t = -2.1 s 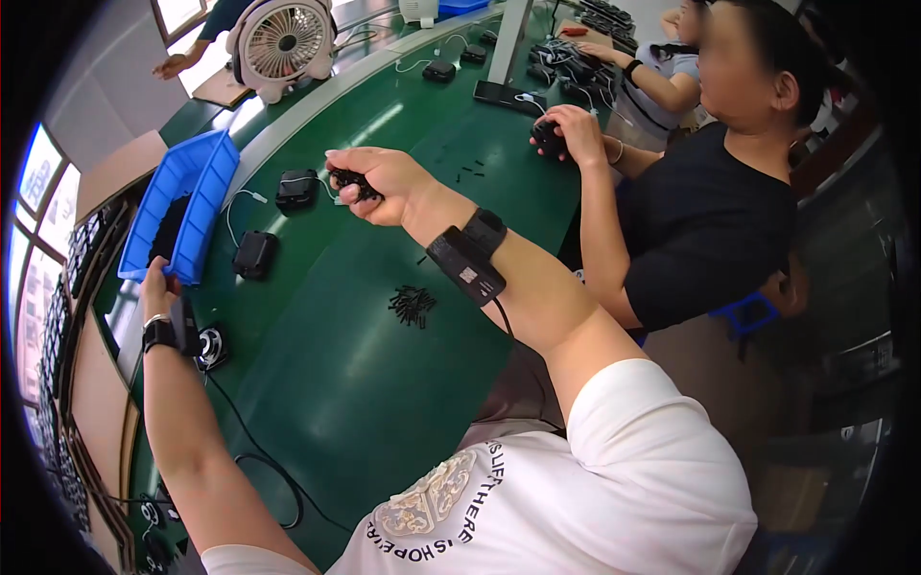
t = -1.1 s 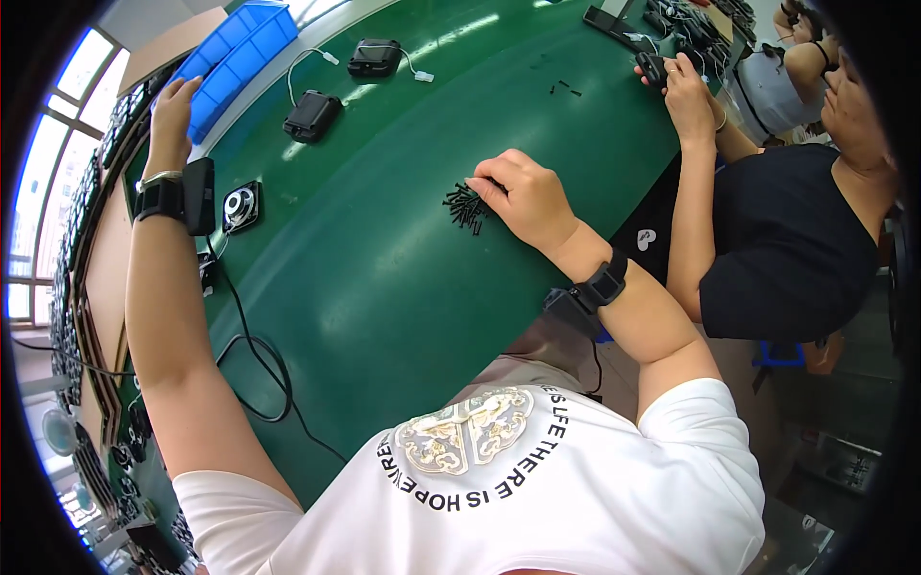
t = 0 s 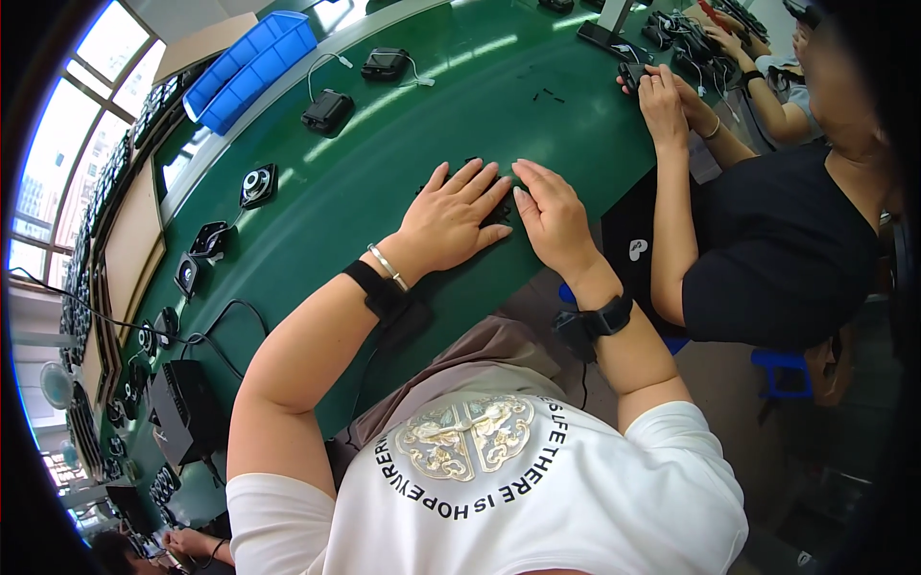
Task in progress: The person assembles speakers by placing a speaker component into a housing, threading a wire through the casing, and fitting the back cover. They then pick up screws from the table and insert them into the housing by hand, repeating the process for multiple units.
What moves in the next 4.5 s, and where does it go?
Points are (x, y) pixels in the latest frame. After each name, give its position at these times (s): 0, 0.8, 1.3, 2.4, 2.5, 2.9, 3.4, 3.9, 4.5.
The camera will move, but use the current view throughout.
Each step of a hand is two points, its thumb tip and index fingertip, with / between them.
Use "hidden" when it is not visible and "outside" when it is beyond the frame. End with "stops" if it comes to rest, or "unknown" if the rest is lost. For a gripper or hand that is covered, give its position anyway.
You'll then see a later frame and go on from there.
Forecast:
bunch of black screws: (486, 194) (481, 161) (470, 162) (469, 189) stops
black front housing with silver speaker: (187, 273) (187, 273) (187, 273) (187, 273) (199, 272) (242, 266) (414, 294) (422, 285) (444, 295)
black back cover with white wire: (167, 323) (167, 323) (167, 323) hidden hidden (188, 281) (375, 298) (366, 293) (413, 283)
left hand: (506, 231)/(507, 177) (474, 233)/(475, 177) (467, 238)/(464, 192) (197, 257)/(173, 264) (183, 293)/(157, 300) (185, 269)/(159, 275) (356, 293)/(330, 243) (314, 284)/(339, 253) (383, 302)/(375, 250)
right hand: (521, 191)/(521, 165) (475, 227)/(495, 153) (470, 225)/(466, 170) (245, 245)/(212, 231) (237, 273)/(214, 266) (231, 279)/(210, 264) (385, 259)/(382, 265) (405, 257)/(396, 248) (382, 275)/(371, 263)

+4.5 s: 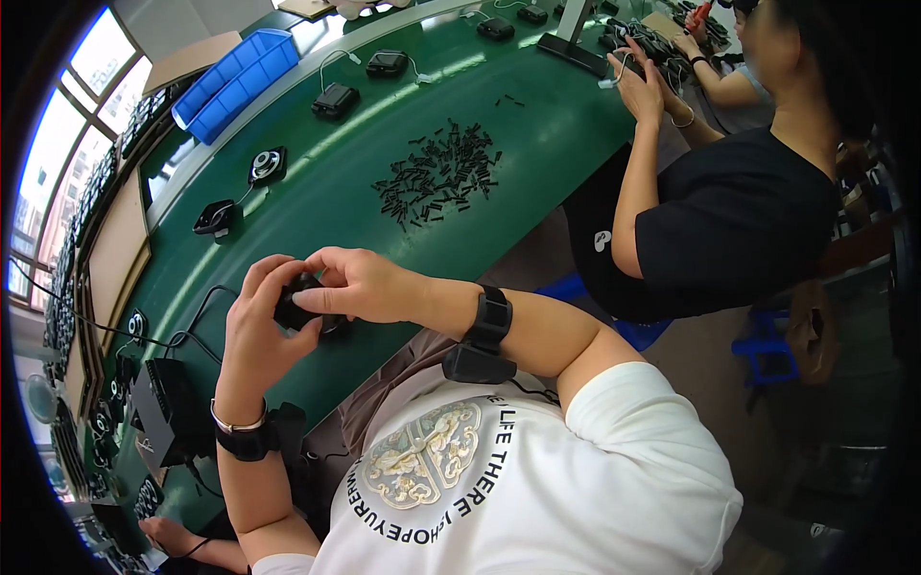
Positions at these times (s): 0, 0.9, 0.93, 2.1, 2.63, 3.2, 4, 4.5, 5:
black front housing with silver speaker: (331, 319) (331, 319) (331, 319) (288, 337) (289, 347) (292, 336) (291, 340) (290, 334) (287, 333)
black back cover with white wire: (298, 302) (296, 289) (296, 293) (260, 341) (251, 357) (238, 362) (249, 354) (246, 349) (244, 349)
left hand: (311, 328)/(295, 258) (275, 299)/(261, 273) (273, 299)/(261, 275) (196, 297)/(197, 268) (294, 314)/(279, 259) (347, 336)/(296, 261) (317, 319)/(303, 284) (343, 339)/(282, 265) (343, 340)/(278, 266)
right hand: (306, 291)/(301, 276) (302, 320)/(289, 246) (304, 325)/(289, 251) (337, 331)/(322, 269) (337, 337)/(326, 270) (352, 323)/(317, 268) (361, 324)/(306, 278) stops

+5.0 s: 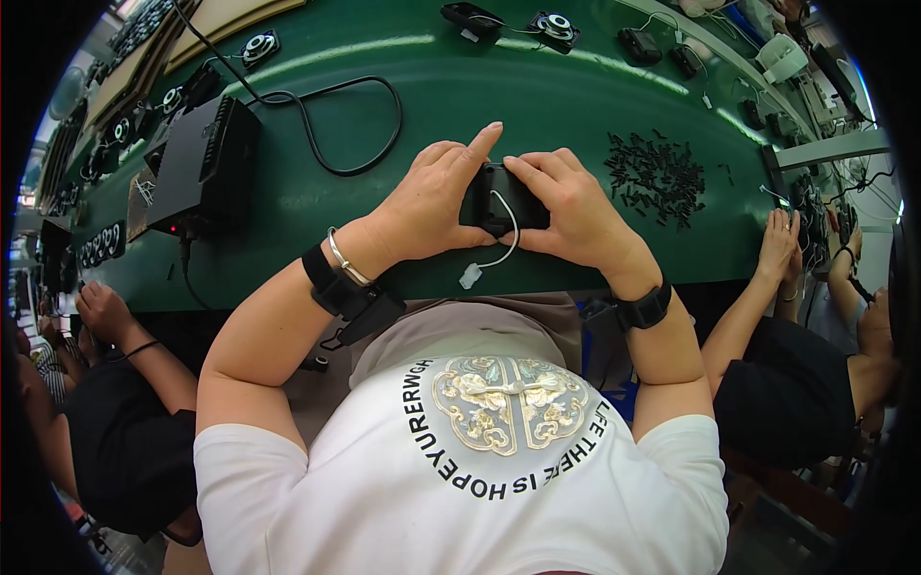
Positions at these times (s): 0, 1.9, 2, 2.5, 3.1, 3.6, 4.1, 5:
black front housing with silver speaker: (507, 207) (482, 237) stops
black back cover with white wire: (507, 198) (481, 227) stops
small black screw: hidden (618, 194) (617, 193) (545, 209) hidden hidden hidden hidden
small black screw: hidden hidden hidden hidden hidden (614, 187) (527, 249) hidden
left hand: (485, 236)/(497, 125) (462, 260)/(492, 225) (461, 260)/(492, 226) (474, 262)/(499, 231) (474, 264)/(501, 232) unknown
right hand: (514, 236)/(509, 160) (623, 195)/(629, 186) (621, 196)/(627, 188) (557, 202)/(554, 201) (548, 201)/(546, 190) (616, 193)/(620, 182) (534, 252)/(540, 243) (646, 209)/(648, 204)

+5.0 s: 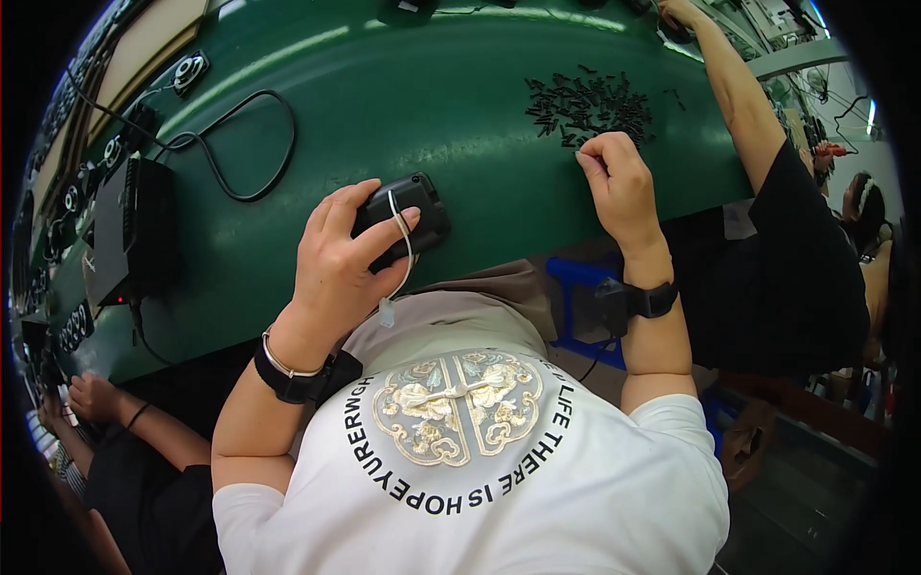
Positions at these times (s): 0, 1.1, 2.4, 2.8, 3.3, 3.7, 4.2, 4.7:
black front housing with silver speaker: (403, 226) (403, 212) (402, 226) (411, 223) (407, 223) (413, 217) (370, 13) outside
black back cover with white wire: (400, 217) (399, 206) (399, 218) (406, 217) (403, 216) (409, 210) (366, 8) outside
small black screw: (580, 149) (403, 255) hidden hidden hidden hidden hidden hidden
small black screw: hidden hidden (598, 155) (383, 182) (379, 191) hidden hidden hidden
left hand: (396, 253)/(412, 212) (413, 253)/(414, 218) (395, 258)/(404, 210) (414, 255)/(422, 214) (416, 255)/(422, 223) (408, 251)/(425, 212) (360, 59)/(364, 11) (417, 1)/outside
right hand: (580, 154)/(581, 148) (415, 258)/(408, 248) (596, 159)/(599, 152) (400, 185)/(402, 180) (383, 196)/(386, 190) (425, 126)/(434, 123) (423, 108)/(437, 110) (428, 121)/(439, 124)

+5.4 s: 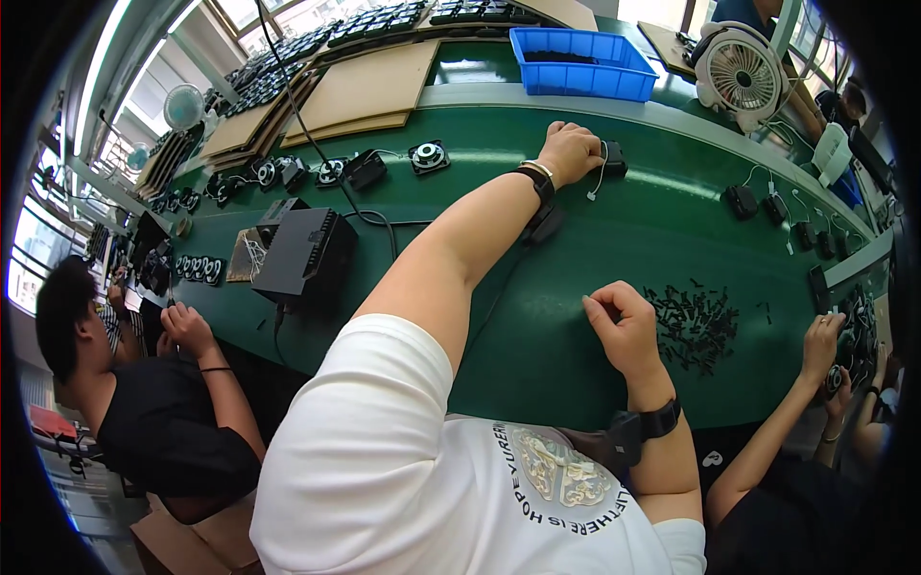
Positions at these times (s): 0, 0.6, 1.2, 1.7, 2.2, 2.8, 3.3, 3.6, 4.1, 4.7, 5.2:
black front housing with silver speaker: (427, 155) (427, 155) (427, 155) (465, 179) (530, 328) (518, 341) (494, 348) (489, 351) (482, 355) (484, 349) (495, 351)
black back cover with white wire: (366, 170) (366, 170) (364, 168) (409, 169) (474, 296) (503, 306) (479, 342) (499, 358) (485, 339) (480, 349) (489, 351)
left hand: (600, 162)/(597, 157) (535, 140)/(530, 121) (399, 169)/(400, 170) (436, 214)/(413, 180) (469, 279)/(472, 267) (497, 312)/(500, 276) (472, 323)/(483, 324) (493, 352)/(499, 356) (492, 303)/(495, 291) (483, 289)/(491, 279) (491, 335)/(504, 298)
right hand: (588, 301)/(595, 306) (593, 300)/(600, 304) (464, 181)/(451, 143) (480, 204)/(487, 164) (530, 344)/(557, 298) (511, 362)/(538, 317) (491, 362)/(521, 296) (501, 370)/(492, 305) (495, 351)/(518, 292) (490, 355)/(512, 310) (495, 362)/(518, 316)

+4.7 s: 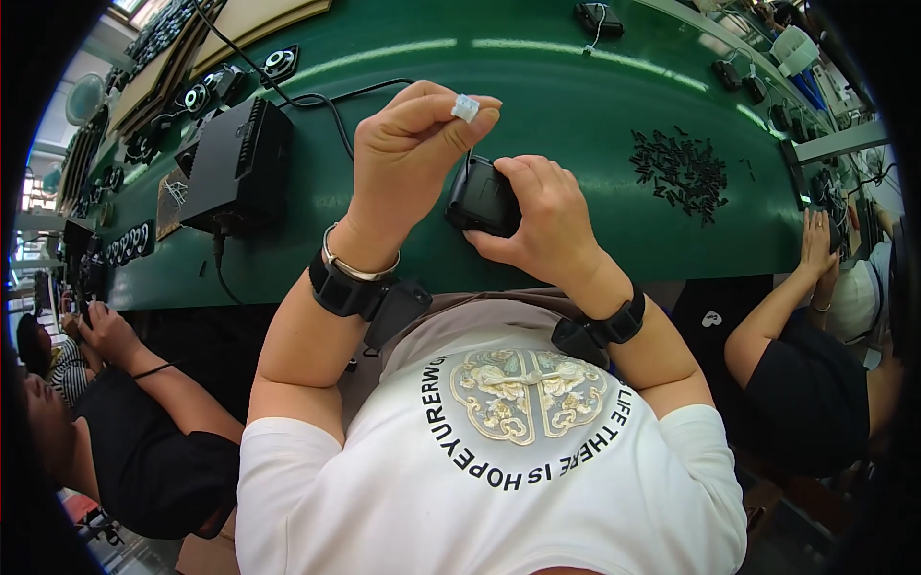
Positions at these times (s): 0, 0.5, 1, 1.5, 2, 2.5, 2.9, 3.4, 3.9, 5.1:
black front housing with silver speaker: (478, 210) (491, 211) (502, 217) (509, 224) (509, 223) (507, 234) (499, 226) (499, 227) (519, 223) (528, 225)
black back cover with white wire: (485, 197) (498, 200) (507, 208) (517, 215) (515, 215) (506, 223) (498, 217) (498, 218) (518, 213) (527, 217)
small black screw: hidden hidden hidden hidden hidden hidden hidden hidden (625, 171) (550, 187)
left hand: (481, 116)/(487, 106) (480, 196)/(488, 152) (477, 233)/(518, 136) (486, 234)/(525, 145) (485, 241)/(521, 147) (499, 252)/(510, 202) (487, 250)/(508, 203) (477, 255)/(498, 207) (499, 248)/(530, 204) (512, 255)/(543, 209)
right hand: (483, 220)/(504, 158) (491, 228)/(510, 167) (509, 241)/(512, 179) (519, 245)/(518, 181) (520, 251)/(518, 184) (518, 256)/(526, 184) (531, 234)/(506, 176) (535, 229)/(522, 181) (632, 175)/(640, 171) (556, 189)/(564, 182)

